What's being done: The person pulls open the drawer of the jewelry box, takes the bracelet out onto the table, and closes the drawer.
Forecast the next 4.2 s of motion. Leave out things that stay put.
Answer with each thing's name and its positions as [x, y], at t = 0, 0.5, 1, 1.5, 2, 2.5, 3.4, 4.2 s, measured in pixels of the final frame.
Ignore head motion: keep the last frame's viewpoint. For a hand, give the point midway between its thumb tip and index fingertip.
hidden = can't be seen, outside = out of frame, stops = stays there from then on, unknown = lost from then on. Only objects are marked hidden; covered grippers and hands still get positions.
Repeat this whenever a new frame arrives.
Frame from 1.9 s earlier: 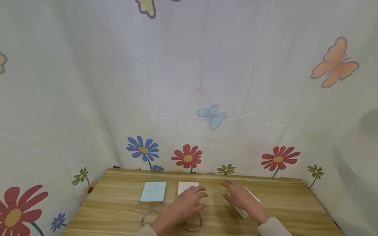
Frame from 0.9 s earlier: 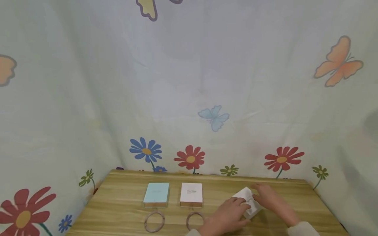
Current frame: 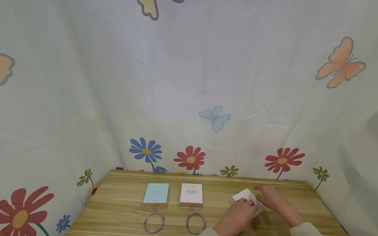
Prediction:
white jewelry box with drawer: [248, 202] [246, 202] [246, 203] [243, 202] [242, 202] [242, 201] [240, 200] [238, 199]
left hand: [248, 210] [243, 212] [240, 211] [235, 208] [241, 207] [246, 203] [243, 206] [228, 205]

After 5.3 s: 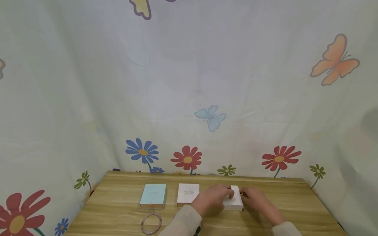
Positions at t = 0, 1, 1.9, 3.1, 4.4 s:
right hand: [235, 194] [235, 195] [240, 195] [253, 195] [243, 197]

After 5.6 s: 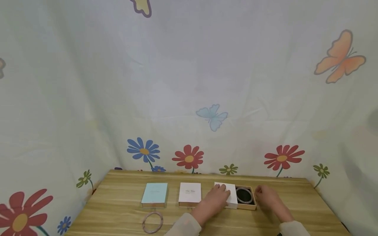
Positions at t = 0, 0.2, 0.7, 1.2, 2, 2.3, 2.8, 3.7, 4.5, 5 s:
pale purple bracelet: [244, 195] [244, 195] [243, 195] [243, 194] [242, 194] [242, 194] [243, 194] [245, 199] [241, 216] [234, 222]
right hand: [250, 191] [242, 187] [233, 193] [233, 193] [232, 193] [233, 193] [232, 194] [234, 199] [231, 213] [224, 220]

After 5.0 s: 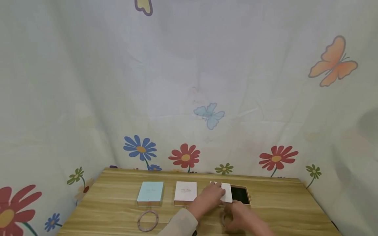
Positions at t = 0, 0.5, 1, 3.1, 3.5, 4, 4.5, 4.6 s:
right hand: [219, 219] [216, 220] [216, 219] [245, 194] stops

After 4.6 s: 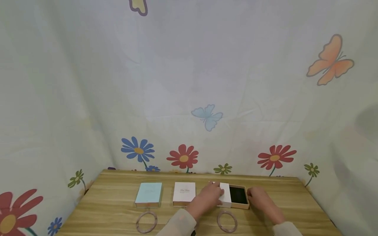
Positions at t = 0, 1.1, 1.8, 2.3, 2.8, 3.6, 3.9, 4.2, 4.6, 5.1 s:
right hand: [244, 195] [228, 194] [227, 194] [227, 194] [229, 196] [234, 193] [236, 193] [236, 192] [232, 192] [232, 189]

